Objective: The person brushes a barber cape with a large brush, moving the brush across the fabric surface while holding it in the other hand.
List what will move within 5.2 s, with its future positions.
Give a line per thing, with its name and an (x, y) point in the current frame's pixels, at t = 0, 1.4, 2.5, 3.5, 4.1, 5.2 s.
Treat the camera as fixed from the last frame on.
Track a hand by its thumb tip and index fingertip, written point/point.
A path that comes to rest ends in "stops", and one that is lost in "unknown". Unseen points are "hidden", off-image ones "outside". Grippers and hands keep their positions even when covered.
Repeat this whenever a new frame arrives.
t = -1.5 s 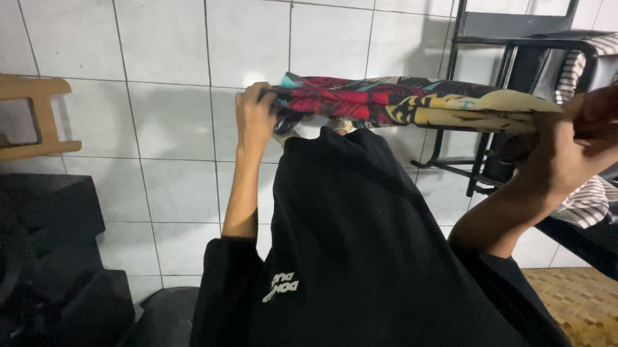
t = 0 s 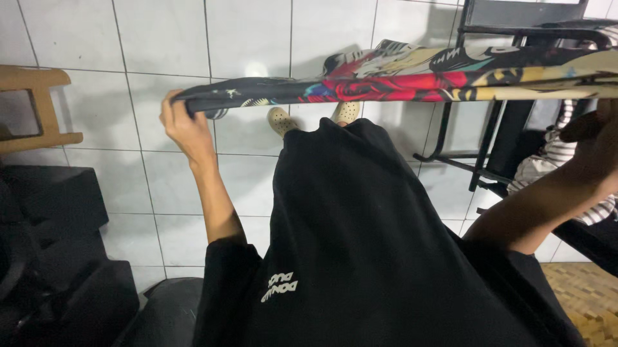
colorful patterned barber cape: (396, 85) (432, 92) (423, 46) (222, 224) (187, 266) (130, 337)
large wooden brush: (604, 116) (601, 108) (593, 40) (281, 126) (217, 131) hidden
left hand: (195, 104)/(187, 95) (362, 114)/(368, 105) (406, 75)/(410, 73) (173, 240)/(182, 218) (205, 283)/(217, 268) (64, 333)/(66, 341)
right hand: (598, 108)/(599, 108) (543, 122)/(574, 113) (484, 88)/(466, 74) (306, 134)/(313, 133) (278, 169)/(296, 179) (320, 139)/(320, 136)

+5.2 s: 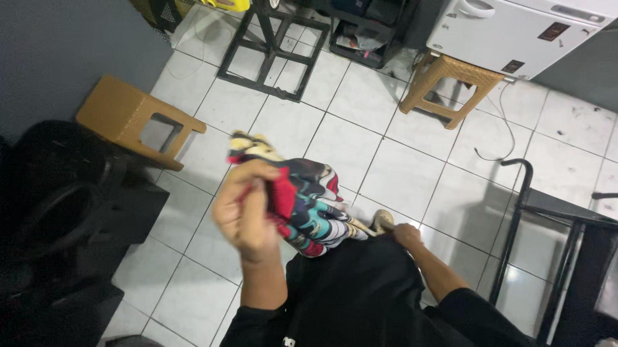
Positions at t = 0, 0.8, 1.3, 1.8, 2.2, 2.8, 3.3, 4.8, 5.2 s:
colorful patterned barber cape: (299, 202) (285, 192) (329, 185) (354, 167) (383, 157) (456, 223) (480, 280) (480, 307) (538, 314)
large wooden brush: hidden hidden (321, 182) (413, 138) (372, 187) (410, 191) (424, 265) (412, 300) (457, 254)
left hand: (267, 177)/(281, 173) (275, 198)/(273, 180) (342, 214)/(340, 182) (357, 193)/(317, 130) (386, 196)/(345, 120) (435, 246)/(443, 192) (457, 240)/(479, 167) (445, 340)/(484, 285) (507, 346)/(572, 330)
right hand: (388, 227)/(388, 227) (391, 221)/(399, 225) (354, 209)/(354, 208) (419, 181)/(406, 188) (376, 209)/(382, 208) (398, 238)/(393, 222) (417, 272)/(407, 264) (417, 298)/(411, 306) (440, 324)/(427, 307)

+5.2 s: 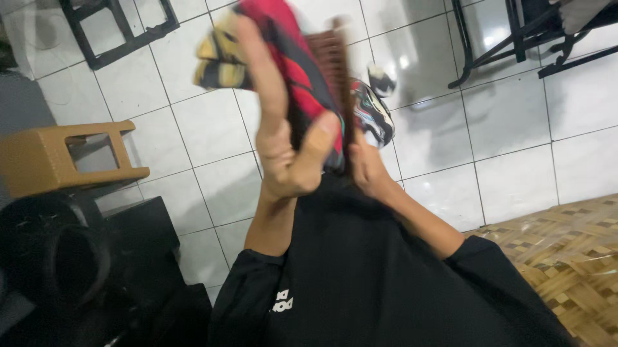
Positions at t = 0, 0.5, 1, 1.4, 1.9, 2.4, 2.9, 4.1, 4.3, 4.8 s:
colorful patterned barber cape: (299, 77) (246, 81) (174, 88) (211, 94) (176, 119) (167, 106) (194, 104) (158, 119) (189, 109) (213, 112)
large wooden brush: (333, 77) (356, 75) (341, 145) (367, 60) (345, 114) (299, 132) (381, 44) (335, 132) (337, 65) (337, 157)
left hand: (336, 125)/(287, 69) (255, 90)/(183, 70) (205, 103)/(137, 77) (239, 90)/(162, 69) (187, 110)/(83, 121) (194, 95)/(90, 101) (224, 88)/(120, 98) (168, 100)/(48, 120) (208, 120)/(122, 73) (216, 120)/(137, 74)
right hand: (356, 148)/(349, 142) (375, 118)/(365, 133) (350, 153)/(361, 159) (367, 134)/(352, 140) (358, 130)/(366, 148) (323, 156)/(325, 150) (366, 108)/(356, 116) (353, 150)/(359, 160) (360, 122)/(350, 134) (339, 169)/(343, 171)

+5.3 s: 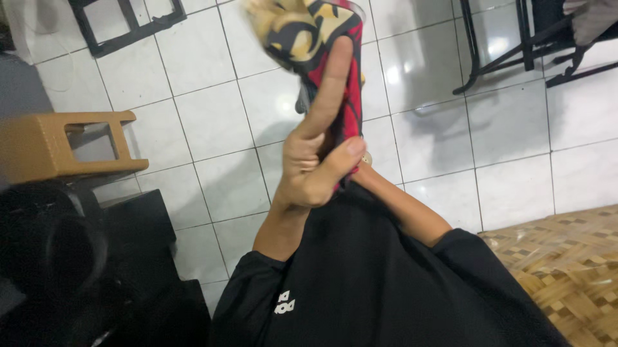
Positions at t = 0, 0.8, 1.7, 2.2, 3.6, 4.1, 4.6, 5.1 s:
colorful patterned barber cape: (323, 53) (344, 104) (289, 149) (320, 144) (256, 132) (346, 134) (275, 162) (263, 139)
large wooden brush: (346, 118) (339, 27) (330, 131) (383, 103) (370, 149) (355, 107) (383, 121) (324, 141)
left hand: (359, 150)/(349, 71) (337, 171)/(346, 99) (257, 182)/(268, 109) (290, 150)/(284, 128) (190, 152)/(167, 107) (339, 149)/(351, 146) (255, 151)/(225, 118) (251, 146)/(244, 143)
right hand: (319, 137)/(315, 133) (343, 145)/(339, 126) (343, 142)/(347, 143) (374, 125)/(369, 140) (373, 154)/(381, 161) (373, 147)/(346, 147) (382, 133)/(383, 147) (343, 156)/(345, 155)

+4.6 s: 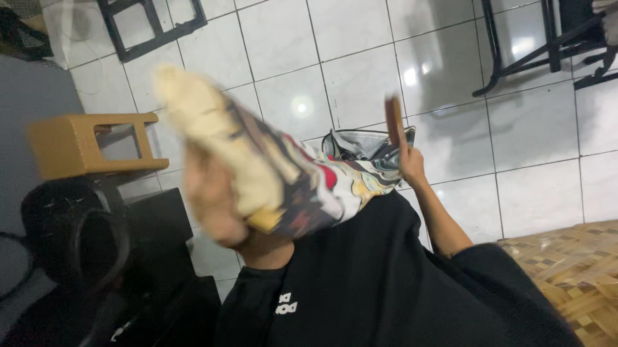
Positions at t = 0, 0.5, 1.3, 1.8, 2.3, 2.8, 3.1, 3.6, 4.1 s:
colorful patterned barber cape: (280, 169) (268, 146) (300, 137) (313, 125) (273, 157) (311, 125) (224, 174) (281, 119) (236, 158)
large wooden brush: (395, 123) (335, 143) (352, 144) (408, 59) (360, 151) (373, 161) (380, 168) (375, 157) (369, 146)
left hand: (260, 158)/(230, 125) (257, 153)/(248, 150) (308, 178)/(289, 107) (320, 159)/(282, 78) (260, 181)/(200, 106) (328, 174)/(300, 94) (197, 216)/(106, 131) (299, 153)/(244, 99) (217, 167)/(131, 90)
right hand: (394, 136)/(395, 150) (354, 158)/(356, 157) (353, 151)/(358, 157) (395, 140)/(374, 158) (364, 157)/(376, 168) (336, 164)/(329, 157) (379, 168)/(386, 168) (351, 165)/(336, 156) (376, 158)/(374, 154)

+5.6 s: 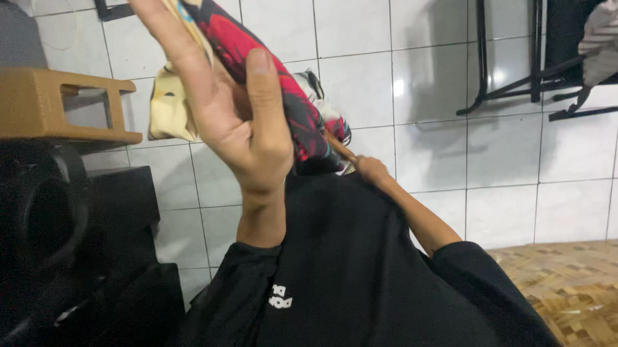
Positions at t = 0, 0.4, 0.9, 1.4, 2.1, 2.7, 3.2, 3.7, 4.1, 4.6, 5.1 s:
colorful patterned barber cape: (275, 92) (267, 86) (248, 116) (274, 86) (249, 80) (253, 94) (240, 94) (239, 79) (260, 103) (315, 120) (326, 125)
large wooden brush: (338, 147) (384, 61) (348, 162) (305, 89) (361, 72) (363, 71) (340, 141) (331, 77) (354, 132) (381, 75) (414, 76)
left hand: (275, 69)/(137, 14) (301, 79)/(190, 27) (222, 70)/(110, 41) (311, 105)/(239, 17) (293, 83)/(205, 33) (219, 47)/(109, 42) (192, 59)/(87, 73) (254, 62)/(163, 60) (236, 78)/(153, 60) (300, 104)/(258, 64) (257, 71)/(274, 89)
right hand: (346, 155)/(355, 159) (382, 125)/(369, 134) (346, 164)/(352, 160) (346, 155)/(335, 163) (381, 130)/(368, 149) (380, 118)/(376, 132) (345, 149)/(355, 151) (356, 141)/(349, 148) (362, 150)/(371, 160) (356, 142)/(350, 123) (415, 149)/(415, 128)

